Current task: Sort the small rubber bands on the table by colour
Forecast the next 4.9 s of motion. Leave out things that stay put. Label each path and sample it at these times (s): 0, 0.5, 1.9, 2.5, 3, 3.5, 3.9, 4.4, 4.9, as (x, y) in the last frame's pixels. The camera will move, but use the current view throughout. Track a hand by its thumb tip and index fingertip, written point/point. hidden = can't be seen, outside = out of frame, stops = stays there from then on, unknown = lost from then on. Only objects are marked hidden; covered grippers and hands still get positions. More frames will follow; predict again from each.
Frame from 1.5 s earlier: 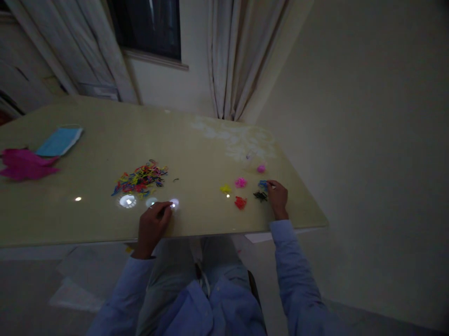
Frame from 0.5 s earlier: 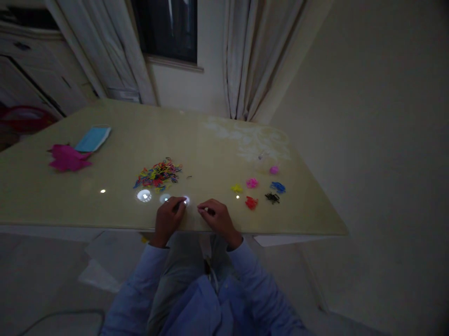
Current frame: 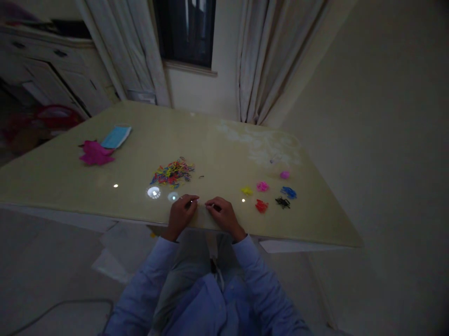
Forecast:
small bunch of yellow rubber bands: hidden hidden hidden (164, 170) (163, 170) (163, 171) (168, 167) (228, 182) (256, 185)
left hand: (196, 200)/(199, 199) (161, 175)/(163, 173) (170, 174)/(168, 178) (164, 169)/(165, 171) (164, 170)/(162, 176) (162, 170)/(163, 175) (172, 167)/(171, 173) (228, 182)/(229, 187) (255, 182)/(252, 186)

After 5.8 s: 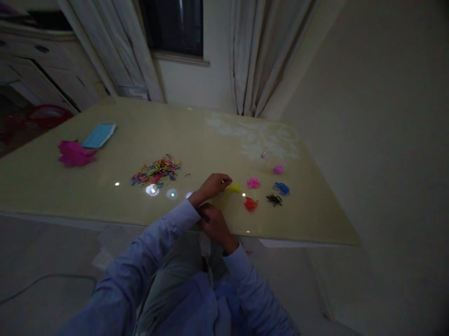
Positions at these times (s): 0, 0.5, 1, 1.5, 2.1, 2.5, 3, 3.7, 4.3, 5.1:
left hand: (230, 183)/(233, 184) (231, 184)/(236, 183) (190, 196)/(195, 194) (188, 198)/(193, 200) (188, 196)/(194, 195) stops
right hand: (199, 217)/(193, 215) (200, 213)/(195, 213) (193, 192)/(193, 189) (164, 174)/(164, 173) (171, 170)/(169, 170) (168, 167)/(168, 167) (173, 166)/(173, 166) (173, 168)/(172, 169) (168, 168)/(169, 169) (166, 163)/(168, 165)

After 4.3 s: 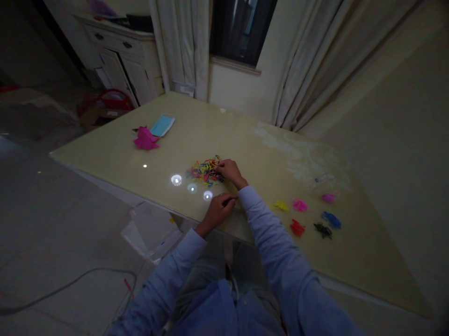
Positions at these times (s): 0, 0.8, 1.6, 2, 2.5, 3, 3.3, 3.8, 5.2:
small bunch of black rubber bands: (217, 166) (217, 162) (228, 163) (273, 198) (327, 231) (321, 229) (320, 229) hidden hidden
left hand: (234, 200)/(238, 199) (234, 200)/(238, 199) (233, 200)/(238, 199) (234, 200)/(235, 198) (232, 199)/(230, 195) (232, 199)/(229, 195) (232, 199)/(229, 195) (235, 200)/(233, 197) (221, 170)/(221, 174)
right hand: (216, 168)/(215, 170) (216, 164)/(216, 166) (230, 160)/(229, 163) (277, 199)/(273, 198) (330, 231)/(322, 229) (326, 229)/(321, 226) (328, 230)/(323, 227) (301, 230)/(294, 227) (257, 225)/(252, 224)

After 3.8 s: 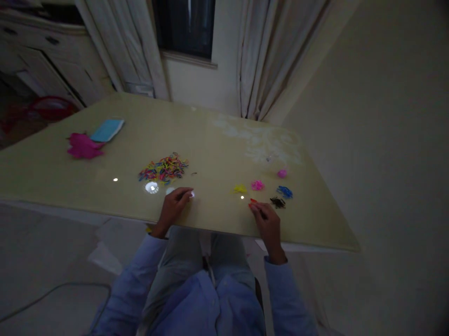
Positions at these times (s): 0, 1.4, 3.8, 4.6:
left hand: (191, 193)/(193, 190) (178, 166)/(181, 170) (274, 198)/(278, 198) (198, 207)/(200, 208)
right hand: (254, 207)/(251, 205) (216, 212)/(212, 212) (215, 221)/(210, 214) (199, 176)/(197, 170)

